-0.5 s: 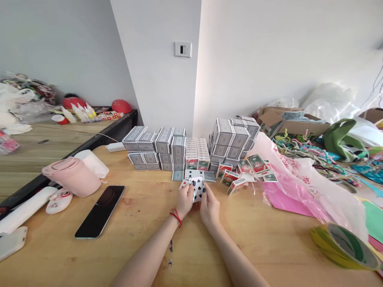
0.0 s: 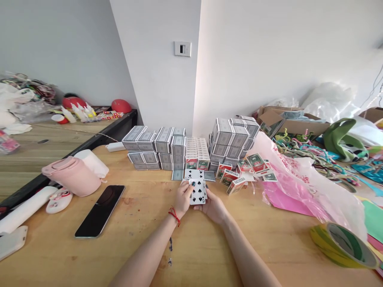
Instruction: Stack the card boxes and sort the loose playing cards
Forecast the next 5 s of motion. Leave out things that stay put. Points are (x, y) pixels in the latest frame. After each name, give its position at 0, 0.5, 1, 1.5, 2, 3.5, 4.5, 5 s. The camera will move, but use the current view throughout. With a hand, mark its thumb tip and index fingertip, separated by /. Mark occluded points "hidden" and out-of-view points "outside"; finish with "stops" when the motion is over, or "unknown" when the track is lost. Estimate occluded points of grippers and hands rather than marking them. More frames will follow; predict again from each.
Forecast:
left hand: (194, 185)/(192, 195) (196, 186)/(197, 194) (203, 194)/(204, 191) (202, 190)/(202, 191) (196, 186)/(196, 191) (192, 186)/(193, 185) stops
right hand: (204, 188)/(196, 190) (201, 192)/(193, 195) (197, 194)/(194, 204) (195, 197)/(192, 207) (195, 195)/(194, 205) (202, 190)/(199, 184) (201, 190)/(198, 184) (204, 191)/(202, 189)

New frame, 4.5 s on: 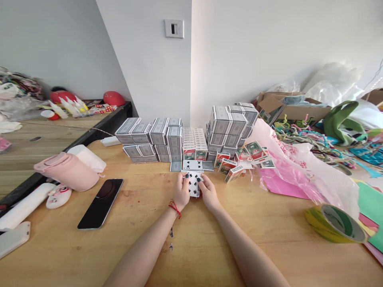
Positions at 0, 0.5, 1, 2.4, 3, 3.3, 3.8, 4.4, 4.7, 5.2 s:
left hand: (188, 177)/(189, 177) (191, 178)/(191, 176) (189, 180)/(191, 178) (194, 181)/(194, 182) (193, 178)/(194, 176) (193, 179)/(194, 181) stops
right hand: (198, 180)/(196, 174) (201, 181)/(199, 178) (200, 183)/(200, 182) (199, 180)/(194, 184) (198, 182)/(190, 183) (196, 183)/(189, 185) (196, 182)/(191, 188) (195, 183)/(194, 192) (195, 182)/(194, 190) (196, 181)/(197, 192)

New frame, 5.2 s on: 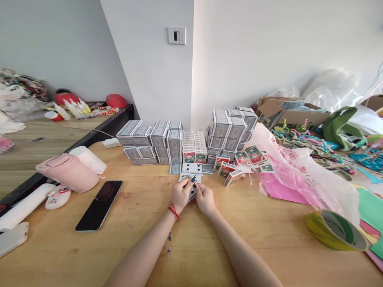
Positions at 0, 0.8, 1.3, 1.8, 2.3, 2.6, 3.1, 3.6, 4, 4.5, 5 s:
small bunch of playing cards: (193, 191) (191, 189) (192, 188) (193, 190) (191, 183) (191, 181) (192, 178) (194, 178) (195, 180) (190, 177) (191, 178)
left hand: (193, 181)/(195, 184) (189, 179)/(189, 187) (191, 181)/(191, 189) (191, 180)/(192, 185) (185, 176)/(186, 183) (185, 173)/(187, 179) (188, 173)/(192, 176) (192, 175)/(195, 179) (193, 177)/(196, 180) (191, 172)/(191, 176) (190, 174)/(191, 180)
right hand: (195, 184)/(196, 195) (194, 187)/(192, 193) (194, 184)/(194, 196) (196, 181)/(199, 192) (198, 173)/(201, 182) (195, 171)/(196, 177) (192, 170)/(194, 173) (198, 171)/(197, 177) (201, 170)/(198, 177) (196, 172)/(193, 179) (194, 172)/(194, 181)

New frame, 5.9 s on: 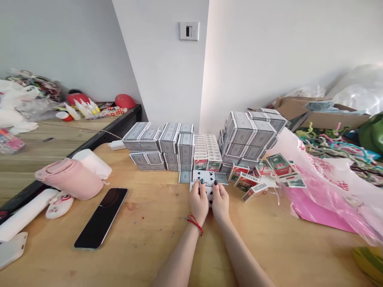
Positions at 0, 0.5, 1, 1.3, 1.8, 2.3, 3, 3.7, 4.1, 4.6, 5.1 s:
small bunch of playing cards: (208, 192) (209, 194) (212, 190) (211, 189) (208, 182) (205, 184) (206, 189) (206, 193) stops
left hand: (203, 183)/(206, 190) (208, 183)/(208, 190) (208, 187)/(205, 190) (207, 185)/(209, 187) (206, 186)/(205, 182) (198, 184)/(199, 180) (200, 187)/(202, 183) (198, 188)/(202, 187) (201, 186)/(202, 187) (204, 188)/(203, 181) (201, 188)/(203, 184)
right hand: (215, 183)/(212, 192) (218, 186)/(216, 192) (221, 184)/(217, 181) (221, 184)/(218, 185) (219, 184)/(219, 178) (211, 187)/(209, 187) (213, 191)/(211, 187) (212, 192)/(209, 190) (210, 192)/(209, 192) (212, 188)/(210, 192) (207, 191)/(204, 195)

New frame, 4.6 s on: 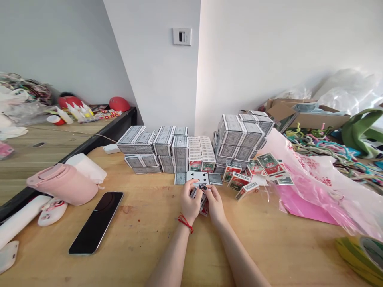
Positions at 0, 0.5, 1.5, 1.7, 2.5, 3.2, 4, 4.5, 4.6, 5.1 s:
left hand: (198, 189)/(198, 182) (195, 189)/(197, 185) (201, 186)/(201, 191) (200, 186)/(202, 190) (199, 184)/(202, 188) (197, 185)/(200, 188) (206, 189)/(208, 193) (203, 188)/(205, 194) stops

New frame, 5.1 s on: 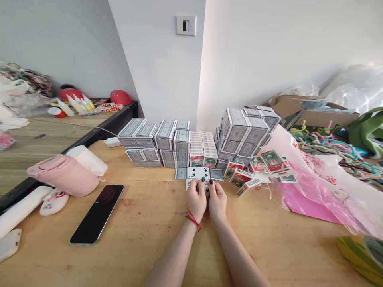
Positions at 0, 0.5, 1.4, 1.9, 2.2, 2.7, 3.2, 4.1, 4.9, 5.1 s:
left hand: (202, 181)/(204, 188) (202, 182)/(200, 174) (196, 183)/(194, 171) (197, 182)/(198, 174) (200, 183)/(205, 175) (195, 177)/(194, 174) (212, 190)/(212, 186) (208, 193)/(208, 196) (206, 195)/(205, 199) (205, 195)/(204, 200)
right hand: (211, 183)/(208, 188) (208, 184)/(208, 180) (211, 183)/(206, 184) unknown

